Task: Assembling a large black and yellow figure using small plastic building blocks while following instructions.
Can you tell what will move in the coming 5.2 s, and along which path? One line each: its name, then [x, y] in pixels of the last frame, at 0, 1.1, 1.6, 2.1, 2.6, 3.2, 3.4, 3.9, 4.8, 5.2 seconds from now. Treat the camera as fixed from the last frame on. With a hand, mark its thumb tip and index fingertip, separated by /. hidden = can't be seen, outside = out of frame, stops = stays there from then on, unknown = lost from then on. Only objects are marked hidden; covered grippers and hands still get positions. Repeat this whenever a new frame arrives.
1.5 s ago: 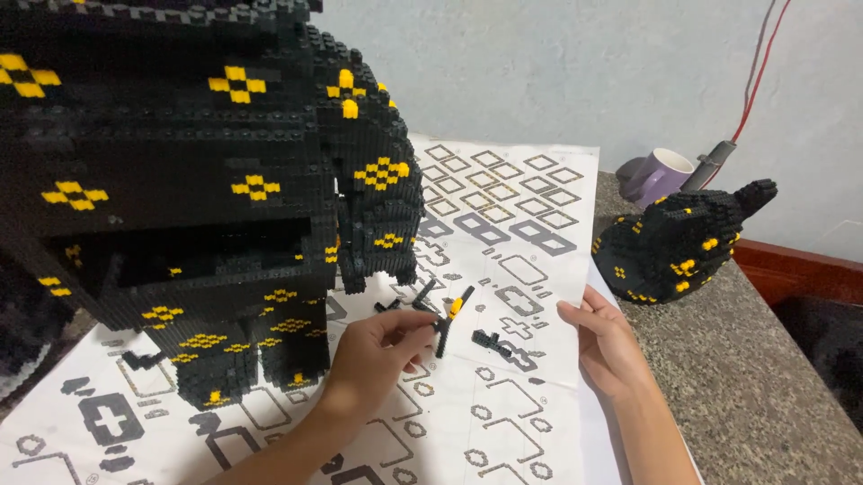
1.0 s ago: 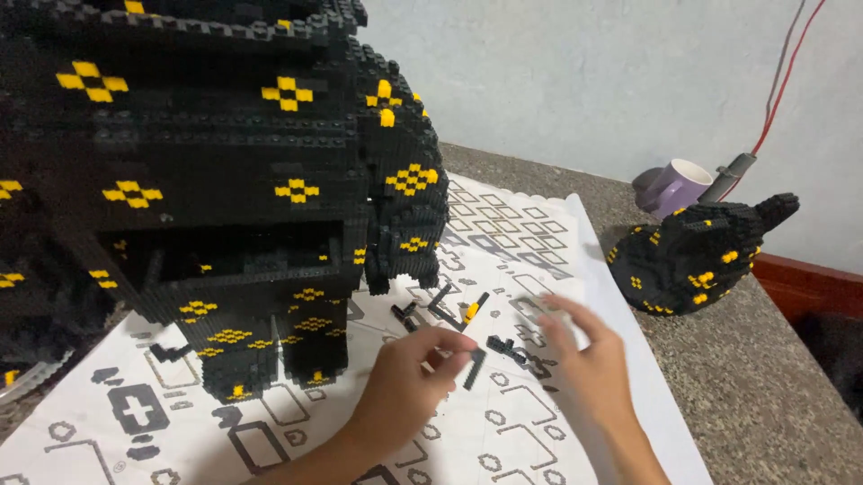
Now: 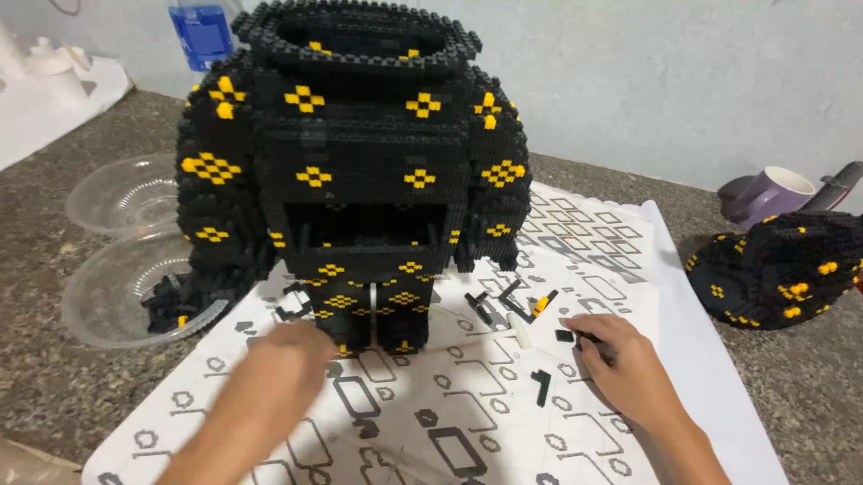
small black block assembly: [542, 387] [542, 387] [540, 376] [551, 355] [558, 390] [608, 366] [606, 362] [580, 359] [532, 354] [530, 349]
left hand: [309, 365]/[319, 364] [287, 247]/[277, 213] [420, 417]/[447, 396] [532, 334]/[551, 329] [533, 340]/[537, 338] [534, 342]/[540, 340] [534, 341]/[538, 341] [535, 340]/[538, 338] stops
right hand: [587, 344]/[563, 326] [581, 344]/[563, 324] [529, 400]/[544, 371] [541, 358]/[540, 330] [551, 383]/[550, 366] [619, 367]/[606, 342] [614, 371]/[599, 352] [600, 362]/[585, 328] [547, 345]/[533, 330] [546, 345]/[537, 328]

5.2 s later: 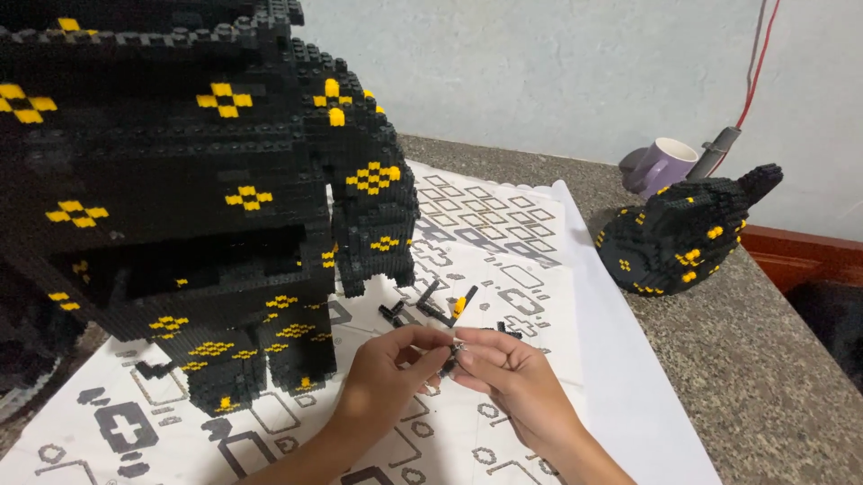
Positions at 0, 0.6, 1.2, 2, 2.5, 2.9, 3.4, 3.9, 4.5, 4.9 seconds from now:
left hand: [446, 353]/[453, 346] [447, 352]/[453, 345] [448, 351]/[454, 342] [445, 352]/[453, 343] [446, 351]/[451, 347] [443, 352]/[451, 345] [444, 352]/[448, 346] [431, 342]/[445, 338] [440, 347]/[448, 341] [443, 350]/[453, 345]

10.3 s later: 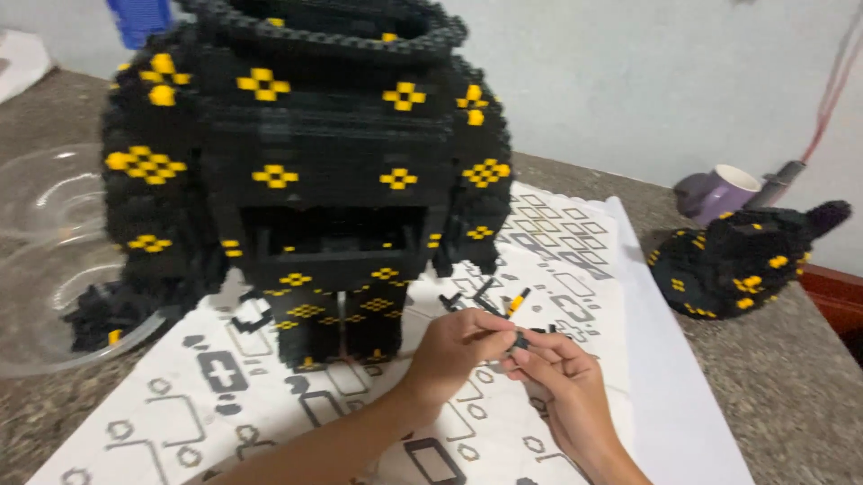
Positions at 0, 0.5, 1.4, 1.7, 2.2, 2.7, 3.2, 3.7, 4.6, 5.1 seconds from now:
small black block assembly: [519, 342] [523, 343] [520, 346] [522, 344] [522, 347] [528, 345] [518, 355] [517, 357] [504, 377] [510, 382]
small white plastic hammer: hidden hidden hidden hidden hidden hidden hidden hidden [515, 338] [520, 358]
left hand: [509, 336]/[511, 332] [512, 339]/[515, 335] [512, 342]/[512, 339] [513, 342]/[513, 337] [513, 341]/[513, 338] [515, 344]/[520, 336] [513, 338]/[515, 337] [510, 341]/[497, 339] [496, 335]/[487, 350] [506, 358]/[481, 368]
right hand: [519, 358]/[519, 335] [524, 359]/[521, 337] [519, 363]/[519, 341] [523, 362]/[521, 339] [522, 366]/[524, 339] [526, 364]/[530, 335] [525, 357]/[515, 324] [524, 353]/[511, 333] [502, 401]/[512, 364] [503, 403]/[510, 339]

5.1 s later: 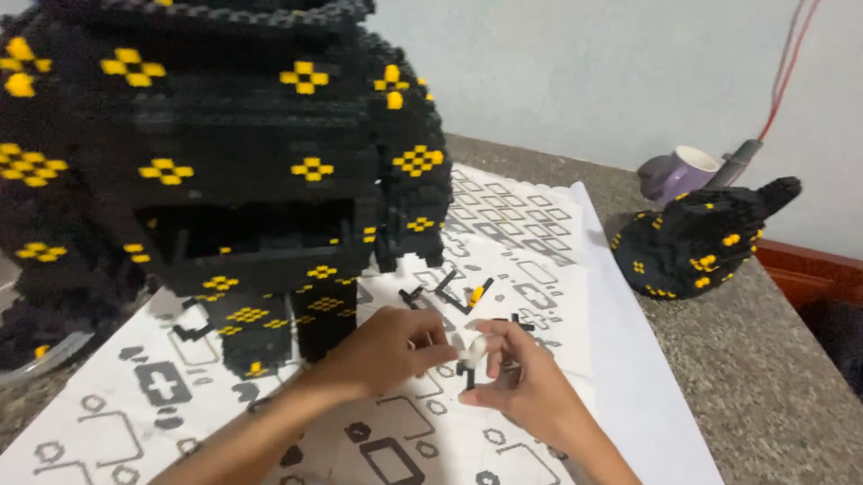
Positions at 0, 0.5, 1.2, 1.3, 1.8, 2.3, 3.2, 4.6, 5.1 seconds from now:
small black block assembly: [468, 375] [467, 372] [468, 370] [468, 371] [470, 370] [480, 368] [521, 350] hidden hidden
small white plastic hammer: [472, 350] [498, 347] [513, 340] [498, 353] [505, 339] [487, 356] [493, 369] stops
black angled block piece: [411, 296] [411, 296] [411, 296] [411, 296] [411, 296] [411, 296] [425, 317] [475, 341] [478, 347]
left hand: [459, 351]/[434, 363] [467, 349]/[446, 363] [469, 341]/[451, 361] [462, 352]/[438, 364] [456, 340]/[430, 361] [447, 348]/[424, 361] [421, 331]/[429, 296] [475, 343]/[488, 325] [473, 345]/[473, 339]
right hand: [461, 396]/[468, 330] [461, 396]/[471, 324] [460, 394]/[471, 330] [461, 394]/[475, 322] [463, 392]/[475, 320] [466, 395]/[473, 325] [514, 333]/[494, 321] [477, 353]/[462, 338] [477, 360]/[471, 351]

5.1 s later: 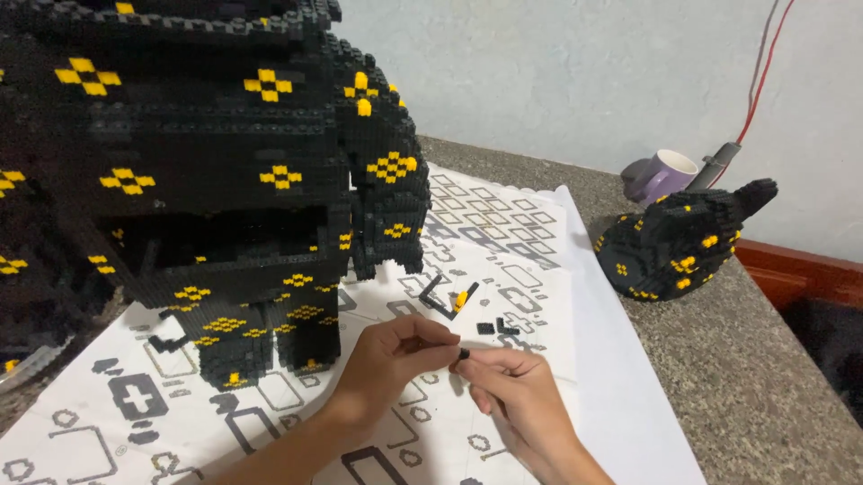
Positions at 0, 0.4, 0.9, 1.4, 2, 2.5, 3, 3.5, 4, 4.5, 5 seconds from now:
small black block assembly: hidden hidden hidden hidden hidden [515, 380] [483, 346] [471, 342] [458, 352] stops
black angled block piece: [461, 353] [462, 358] [468, 355] [465, 353] [447, 319] [447, 333] [448, 347] [442, 337] stops
left hand: [455, 351]/[455, 345] [455, 351]/[457, 347] [456, 353]/[456, 346] [454, 350]/[455, 345] [438, 318]/[443, 318] [450, 338]/[452, 331] [452, 353]/[466, 346] [448, 344]/[460, 329] [450, 346]/[461, 337] stops
right hand: [460, 367]/[454, 357] [461, 368]/[465, 339] [466, 370]/[465, 332] [469, 356]/[461, 331] [476, 342]/[472, 335] [532, 308]/[469, 322] [490, 362]/[479, 305] [475, 354]/[475, 306] [460, 363]/[456, 329] [453, 371]/[453, 330] [459, 366]/[458, 323]

